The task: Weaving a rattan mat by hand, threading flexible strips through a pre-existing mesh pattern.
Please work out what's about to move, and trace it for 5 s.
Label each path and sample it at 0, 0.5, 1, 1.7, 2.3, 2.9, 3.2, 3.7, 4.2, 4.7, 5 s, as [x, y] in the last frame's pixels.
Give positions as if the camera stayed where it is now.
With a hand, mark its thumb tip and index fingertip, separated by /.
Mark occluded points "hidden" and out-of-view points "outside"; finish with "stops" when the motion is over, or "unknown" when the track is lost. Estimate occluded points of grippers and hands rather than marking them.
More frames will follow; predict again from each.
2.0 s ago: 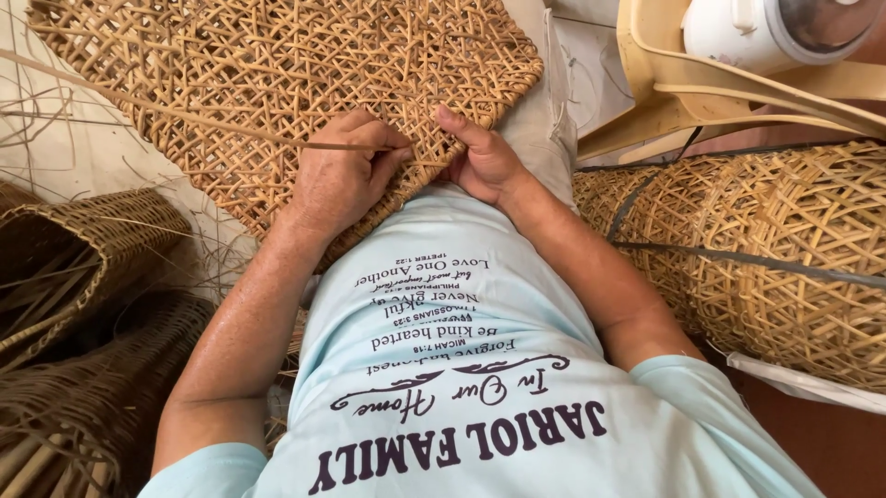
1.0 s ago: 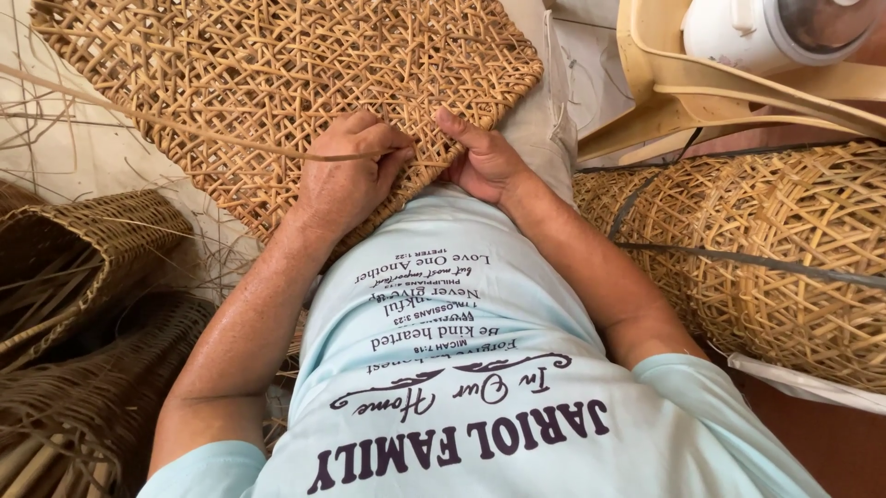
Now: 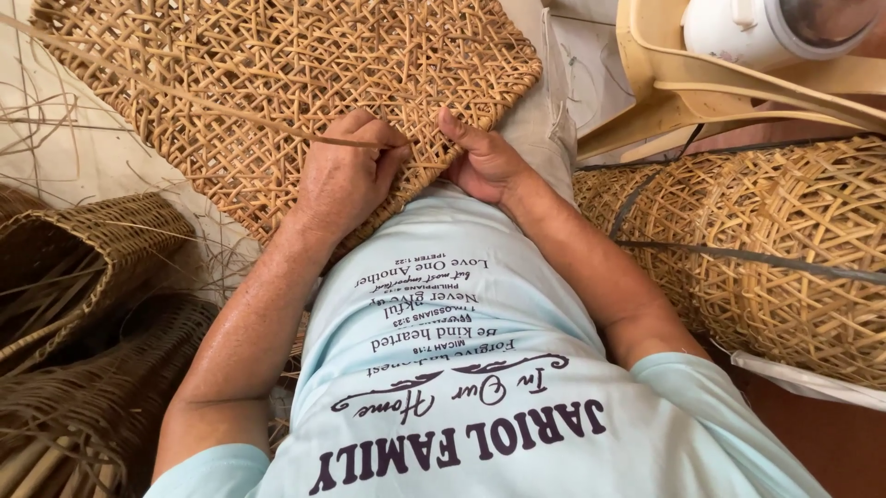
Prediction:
long thin rattan strip: [194, 102] [198, 101] [217, 66] [215, 77] [218, 75] [224, 58] hidden hidden hidden hidden hidden
left hand: [407, 151]/[396, 146] [410, 144]/[401, 140] [405, 144]/[395, 136] [412, 147]/[402, 139] [414, 145]/[405, 138] [407, 158]/[400, 135] [434, 176]/[425, 181] [429, 141]/[426, 129] [400, 139]/[391, 145] [403, 142]/[397, 146] [409, 148]/[406, 146]
right hand: [448, 101]/[412, 105] [452, 97]/[410, 105] [452, 97]/[414, 104] [452, 97]/[410, 105] [449, 101]/[413, 108] [458, 96]/[414, 100] [456, 92]/[407, 111] [472, 94]/[409, 93] [464, 91]/[405, 104] [457, 98]/[410, 111] [458, 98]/[412, 107]

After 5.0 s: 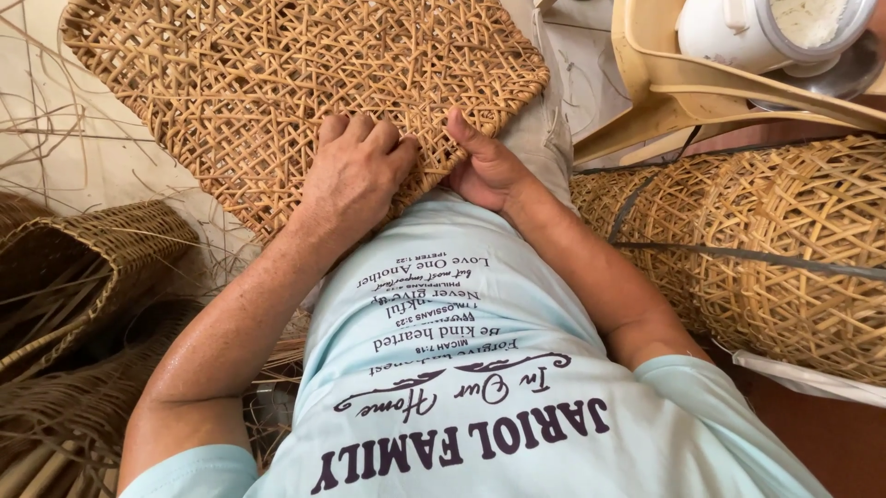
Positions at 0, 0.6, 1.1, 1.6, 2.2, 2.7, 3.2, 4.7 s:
long thin rattan strip: hidden hidden hidden hidden [423, 141] [423, 146] [424, 142] [310, 126]
left hand: [407, 152]/[404, 151] [421, 137]/[424, 141] [438, 133]/[440, 119] [467, 130]/[459, 126] [391, 143]/[381, 134] [389, 143]/[371, 135] [388, 136]/[372, 134] unknown
right hand: [456, 103]/[410, 112] [460, 101]/[410, 123] [478, 102]/[415, 106] [480, 174]/[502, 170] [455, 135]/[475, 149] [474, 154]/[488, 161] [480, 149]/[492, 155] [486, 152]/[493, 154]

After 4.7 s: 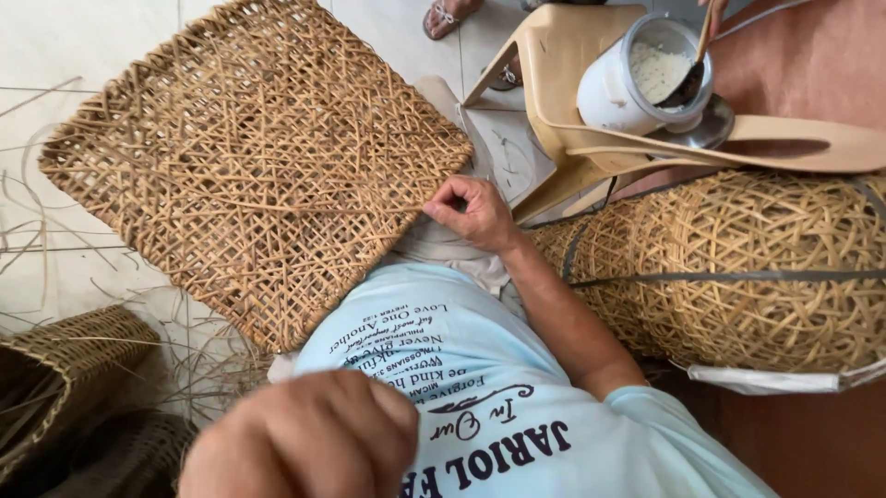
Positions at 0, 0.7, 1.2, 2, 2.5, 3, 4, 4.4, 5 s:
long thin rattan strip: [270, 209] [245, 205] [243, 203] [224, 196] [226, 200] [230, 204] stops
right hand: [429, 214]/[435, 216] [416, 207]/[421, 205] [434, 198]/[400, 204] [421, 197]/[408, 196] [424, 211]/[403, 211] [434, 213]/[414, 201] [416, 213]/[405, 210] stops

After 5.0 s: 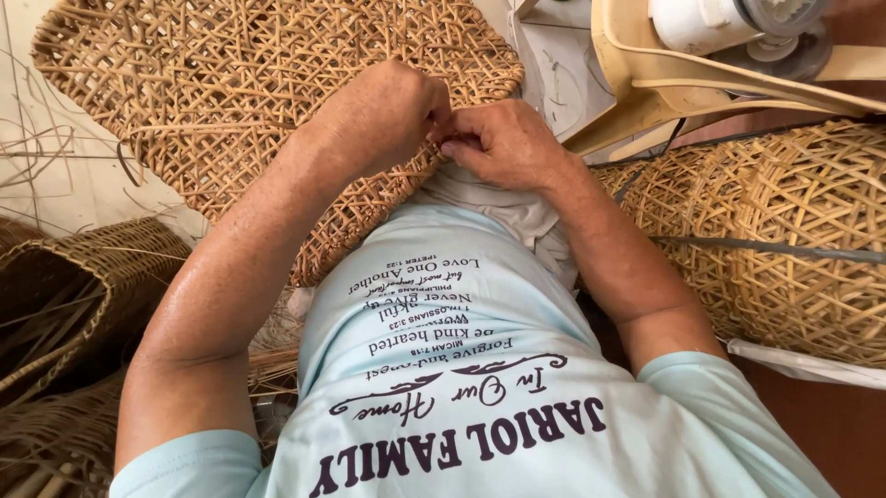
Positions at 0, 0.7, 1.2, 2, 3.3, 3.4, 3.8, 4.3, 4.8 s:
left hand: [426, 128]/[436, 124] [397, 140]/[397, 142] [402, 141]/[404, 142] [402, 147]/[402, 153] [386, 130]/[384, 125] [390, 131]/[390, 129] [410, 143]/[410, 140] [402, 146]/[401, 130] [396, 133]/[389, 126]
right hand: [456, 152]/[446, 144] [449, 149]/[435, 143] [443, 163]/[434, 144] [445, 164]/[436, 139] [454, 113]/[439, 111] [445, 118]/[421, 115] [471, 106]/[434, 118] [430, 145]/[425, 141] [452, 111]/[443, 93]

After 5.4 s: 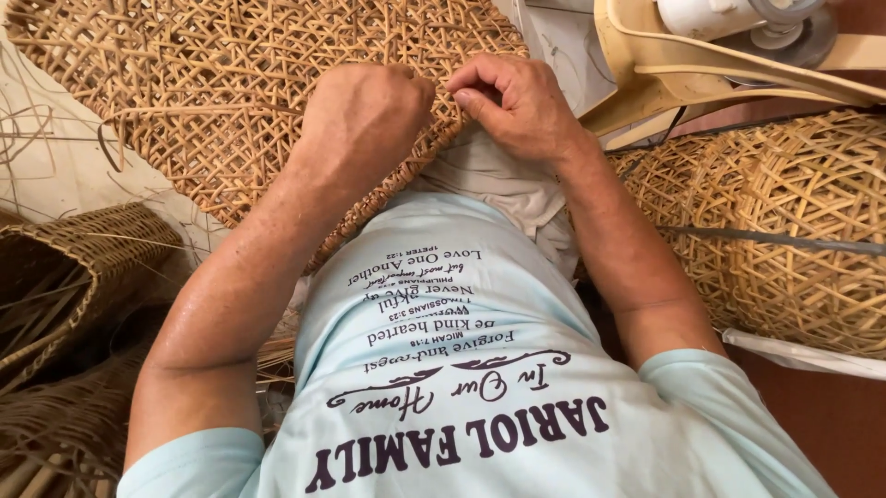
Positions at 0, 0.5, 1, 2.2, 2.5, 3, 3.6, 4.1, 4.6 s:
left hand: [408, 100]/[397, 101] [404, 102]/[383, 105] [442, 96]/[431, 98] [406, 131]/[399, 129] [406, 127]/[395, 130] [433, 116]/[405, 114] [426, 109]/[414, 101] [420, 122]/[409, 124] [420, 135]/[405, 135]
right hand: [462, 100]/[453, 94] [461, 120]/[448, 121] [463, 125]/[464, 126] [459, 126]/[442, 125] [459, 128]/[445, 128] [460, 132]/[441, 128] [464, 129]/[453, 128] [462, 132]/[442, 127] [456, 131]/[442, 122]

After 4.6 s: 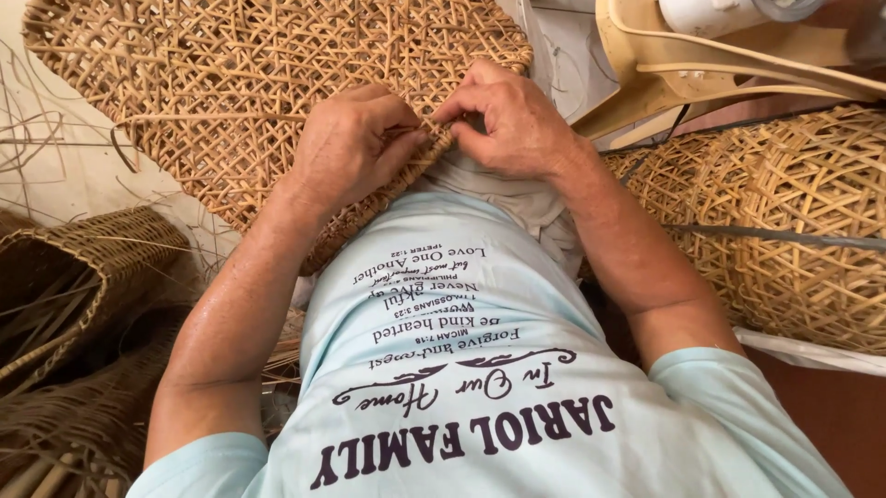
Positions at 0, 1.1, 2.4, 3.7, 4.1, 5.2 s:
square woven rattan mat: [277, 73] [277, 77] [286, 59] [275, 78] [279, 84] [280, 120]

